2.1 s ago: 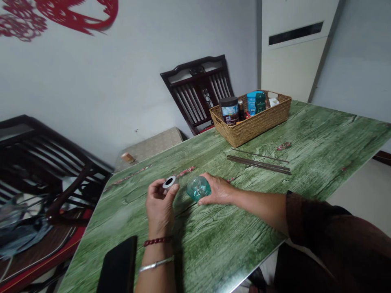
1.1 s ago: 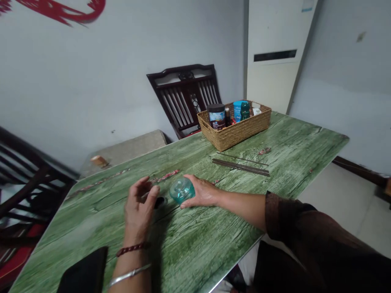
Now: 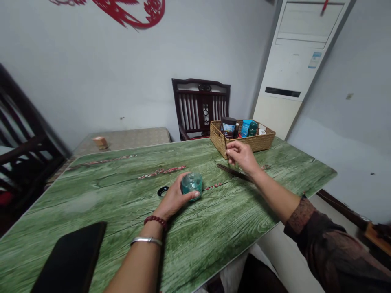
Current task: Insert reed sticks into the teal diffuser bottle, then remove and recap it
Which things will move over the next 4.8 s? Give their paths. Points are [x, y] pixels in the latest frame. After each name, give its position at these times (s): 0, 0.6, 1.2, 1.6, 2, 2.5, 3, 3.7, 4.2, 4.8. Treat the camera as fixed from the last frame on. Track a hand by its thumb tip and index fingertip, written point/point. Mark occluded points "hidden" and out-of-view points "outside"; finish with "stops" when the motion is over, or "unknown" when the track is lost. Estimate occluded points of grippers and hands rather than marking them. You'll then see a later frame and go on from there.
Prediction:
dark reed stick: [226, 146] [197, 151] stops
dark reed stick: hidden hidden hidden [238, 173] [235, 170] [213, 140] [203, 158] [203, 158] [203, 158] hidden
dark reed stick: hidden hidden hidden hidden hidden hidden hidden hidden [234, 178] [213, 146]
right hand: [225, 150]/[226, 149] [192, 165]/[197, 165] [243, 178]/[241, 176] [242, 180]/[241, 178] [240, 174]/[238, 174] [208, 145]/[211, 143] [215, 159]/[212, 157] [242, 176]/[241, 175] [239, 179]/[240, 180] [205, 151]/[208, 148]

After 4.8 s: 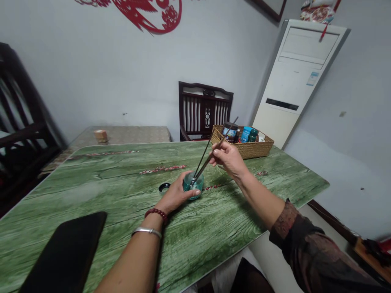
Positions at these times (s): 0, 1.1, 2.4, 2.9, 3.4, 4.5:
dark reed stick: [217, 147] [203, 151] [203, 151] hidden hidden hidden
dark reed stick: hidden hidden [244, 178] [221, 140] [199, 154] [191, 152]
right hand: [211, 151]/[213, 149] [234, 158]/[232, 158] [241, 171]/[239, 171] [216, 145]/[219, 145] [195, 162]/[198, 162] [240, 181]/[240, 182]

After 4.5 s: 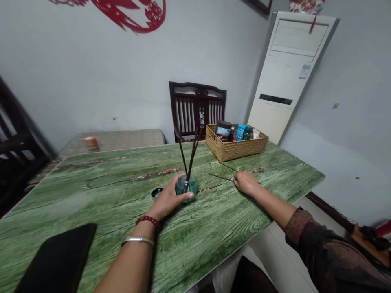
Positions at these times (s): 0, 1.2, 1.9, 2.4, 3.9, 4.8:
teal glass diffuser bottle: [187, 188] [186, 188] [187, 187] [186, 188] [186, 188] [185, 159]
bunch of dark reed sticks: hidden hidden hidden hidden [177, 160] [179, 136]
dark reed stick: [229, 180] [193, 152] hidden hidden hidden hidden
left hand: [193, 194]/[187, 176] [193, 194]/[188, 176] [193, 192]/[188, 177] [193, 193]/[188, 177] [192, 194]/[183, 182] [180, 160]/[171, 156]
right hand: [236, 180]/[236, 181] [189, 160]/[192, 158] [241, 171]/[239, 171] [236, 175]/[234, 176] [202, 183]/[201, 183] [201, 183]/[201, 182]

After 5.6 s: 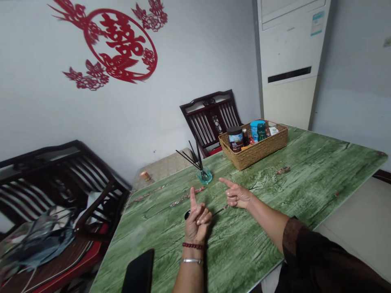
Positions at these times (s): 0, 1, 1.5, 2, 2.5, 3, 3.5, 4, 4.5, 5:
teal glass diffuser bottle: [206, 177] [207, 186] [209, 208] [211, 203] stops
silver ring cap: [187, 216] [187, 216] [187, 216] [187, 216] [187, 216] [187, 216] [188, 208] [189, 201] [208, 199] [207, 200]
bunch of dark reed sticks: [194, 159] [197, 165] [192, 184] [212, 177] [231, 169] [265, 174] [264, 177] [268, 179] stops
left hand: [205, 208]/[193, 189] [213, 182]/[204, 176] [218, 205]/[209, 194] [221, 207]/[209, 194] [220, 207]/[207, 192] [221, 210]/[209, 193] [200, 205]/[199, 194] [190, 203]/[185, 198] [213, 204]/[203, 199] [215, 204]/[206, 199]
right hand: [227, 196]/[219, 179] [220, 188]/[218, 180] [195, 210]/[196, 178] unknown

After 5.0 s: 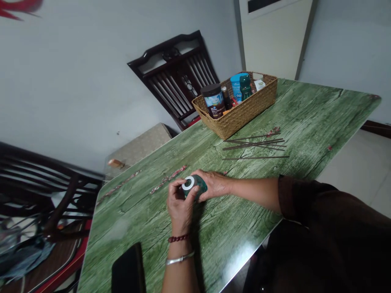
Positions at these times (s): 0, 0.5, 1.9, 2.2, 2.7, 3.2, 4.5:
left hand: [199, 186]/[187, 182] [192, 189]/[178, 175] [199, 185]/[184, 171] [167, 195]/[164, 185] [176, 221]/[175, 223] [161, 234]/[173, 237] [167, 200]/[163, 192]
right hand: [198, 202]/[191, 178] [197, 203]/[191, 178] [198, 200]/[191, 176] [195, 198]/[190, 166] [217, 197]/[209, 180] [238, 158]/[247, 172] [203, 197]/[204, 170]

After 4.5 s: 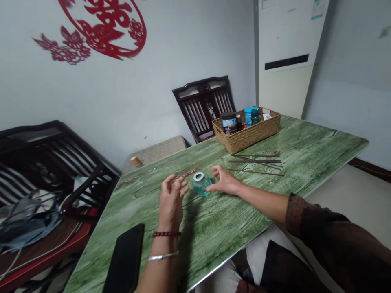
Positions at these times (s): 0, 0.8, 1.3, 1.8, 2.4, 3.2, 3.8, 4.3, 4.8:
silver ring cap: [199, 177] [199, 178] [198, 178] [198, 178] [196, 177] [174, 198] stops
dark reed stick: [257, 173] [257, 173] [257, 173] [257, 173] [257, 173] [257, 173] [250, 169] [236, 150] [197, 143]
left hand: [183, 181]/[179, 179] [203, 182]/[197, 171] [183, 176]/[188, 169] [201, 182]/[193, 169] [198, 183]/[194, 171] [184, 196]/[177, 194] [212, 183]/[203, 170] [212, 185]/[204, 171] [213, 186]/[205, 172]
right hand: [206, 193]/[211, 173] [200, 196]/[201, 177] [199, 198]/[200, 178] [200, 198]/[201, 179] [198, 200]/[199, 179] [200, 198]/[201, 178] [257, 169]/[257, 168] [240, 155]/[239, 155] [191, 154]/[197, 153]

